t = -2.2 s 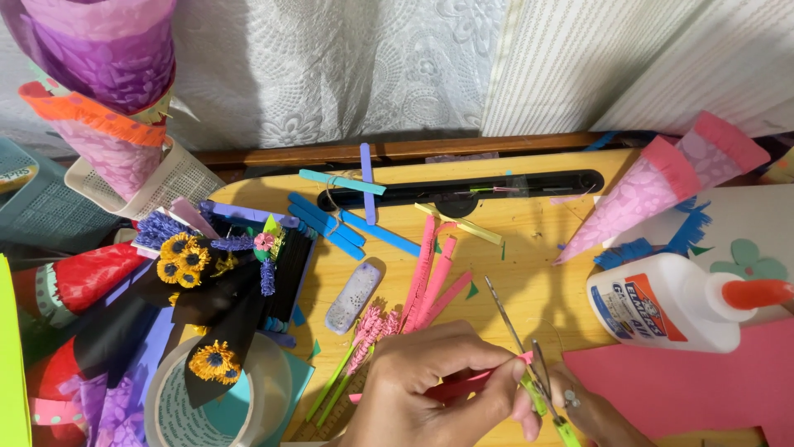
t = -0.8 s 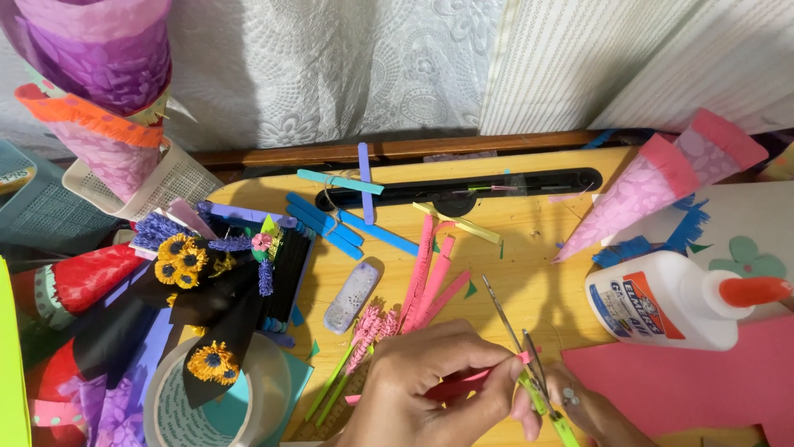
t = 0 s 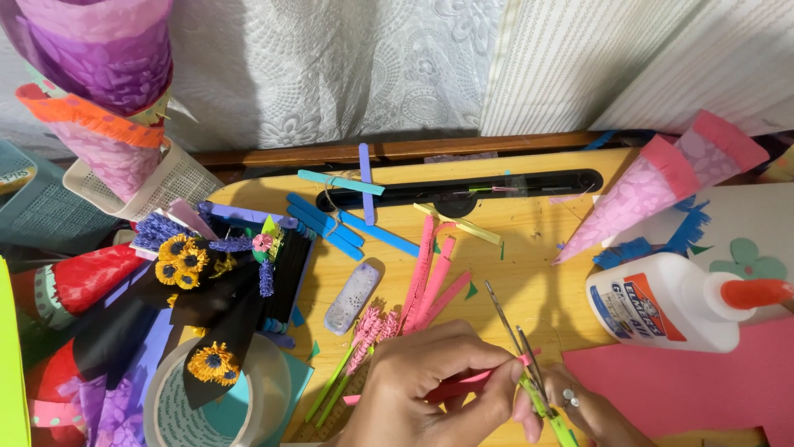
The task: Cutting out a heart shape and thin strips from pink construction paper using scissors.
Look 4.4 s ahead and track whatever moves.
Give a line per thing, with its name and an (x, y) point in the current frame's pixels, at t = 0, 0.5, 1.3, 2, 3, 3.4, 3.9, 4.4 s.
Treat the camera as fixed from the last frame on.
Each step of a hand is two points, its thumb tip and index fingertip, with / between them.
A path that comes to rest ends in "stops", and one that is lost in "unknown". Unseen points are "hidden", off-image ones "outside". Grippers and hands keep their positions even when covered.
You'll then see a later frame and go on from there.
right hand: (543, 420)/(531, 430) (551, 414)/(522, 421) stops

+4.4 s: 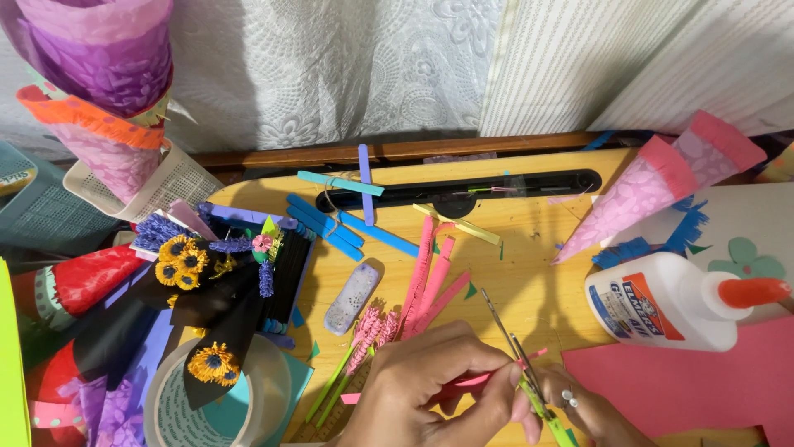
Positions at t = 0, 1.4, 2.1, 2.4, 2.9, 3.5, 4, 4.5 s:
right hand: (532, 414)/(521, 421) (537, 406)/(510, 417) (544, 402)/(523, 422) (564, 406)/(522, 421) (566, 407)/(525, 421) (568, 400)/(522, 420) (564, 395)/(517, 419) (564, 421)/(520, 422)

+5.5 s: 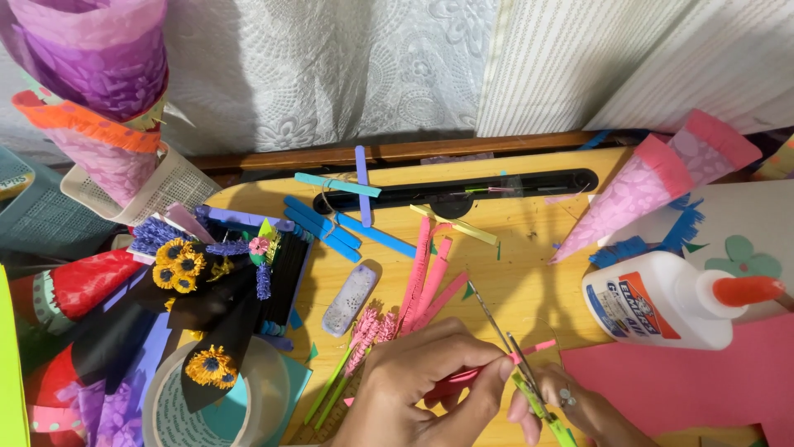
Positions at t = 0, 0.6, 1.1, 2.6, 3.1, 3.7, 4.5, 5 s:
left hand: (516, 362)/(523, 411) (517, 362)/(524, 415) (513, 361)/(518, 407) (516, 365)/(522, 410) (512, 364)/(516, 405) (510, 362)/(517, 397) (512, 364)/(510, 388) (512, 363)/(511, 396)
right hand: (563, 405)/(517, 418) (589, 424)/(513, 417) (572, 415)/(512, 415) (560, 422)/(520, 421) (562, 428)/(517, 425) (559, 428)/(521, 423) (569, 398)/(520, 421) (575, 443)/(519, 424)

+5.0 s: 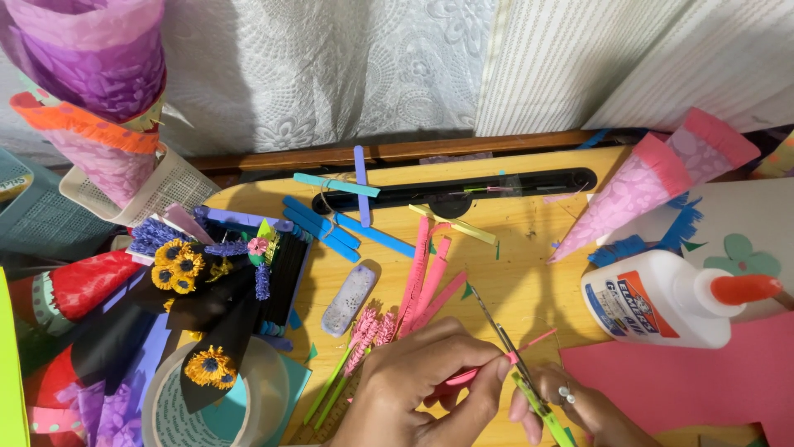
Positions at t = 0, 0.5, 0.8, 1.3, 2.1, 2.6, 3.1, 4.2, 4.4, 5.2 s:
left hand: (507, 361)/(507, 395) (507, 364)/(505, 391) (506, 361)/(503, 388) (493, 355)/(490, 385) (507, 362)/(510, 405) (505, 360)/(505, 395) (500, 360)/(499, 382) (504, 362)/(507, 388) (503, 363)/(506, 390) (510, 362)/(514, 396)
right hand: (572, 441)/(516, 423) (563, 442)/(516, 424) (577, 423)/(519, 422) (517, 391)/(513, 412) (583, 414)/(516, 420) (577, 443)/(519, 423) (554, 379)/(517, 418) (561, 391)/(521, 422) (563, 388)/(521, 422) (577, 418)/(522, 422)

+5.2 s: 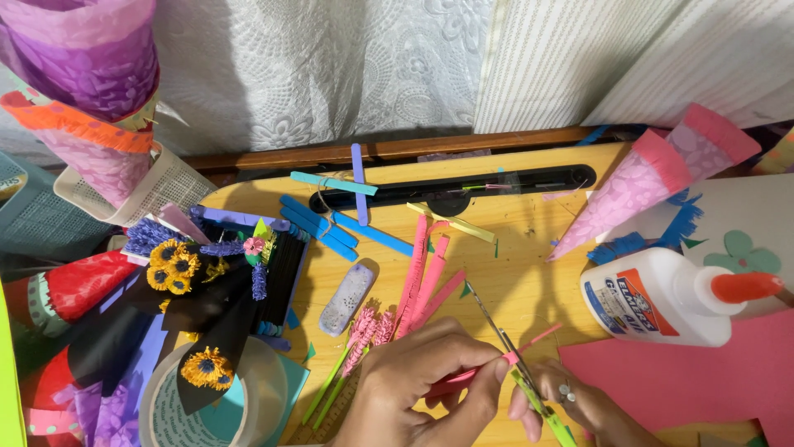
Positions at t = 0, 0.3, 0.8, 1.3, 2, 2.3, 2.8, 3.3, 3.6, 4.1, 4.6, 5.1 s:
right hand: (576, 417)/(521, 421) (574, 440)/(517, 422) (571, 405)/(518, 417) (566, 411)/(519, 421) (560, 390)/(518, 420) (583, 446)/(519, 421) (547, 386)/(520, 419) (561, 376)/(518, 418) (568, 404)/(519, 421) (570, 393)/(519, 421) (570, 404)/(522, 422) (568, 413)/(523, 423)

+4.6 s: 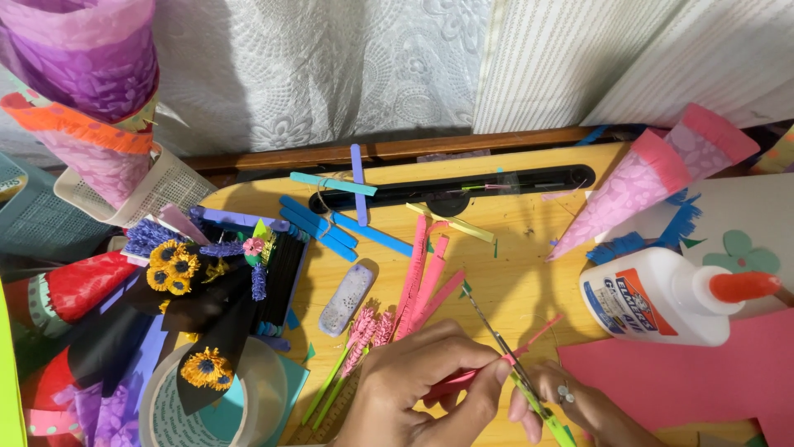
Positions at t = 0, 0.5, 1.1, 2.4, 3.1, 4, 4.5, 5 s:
left hand: (511, 363)/(516, 402) (512, 361)/(518, 404) (504, 362)/(511, 396) (510, 364)/(511, 398) (502, 364)/(506, 392) (504, 362)/(505, 396) (505, 363)/(504, 392) (506, 363)/(503, 389)
right hand: (568, 404)/(521, 422) (566, 413)/(522, 423) (553, 388)/(521, 420) (554, 391)/(518, 417) (578, 420)/(520, 421) (560, 380)/(522, 420) stops

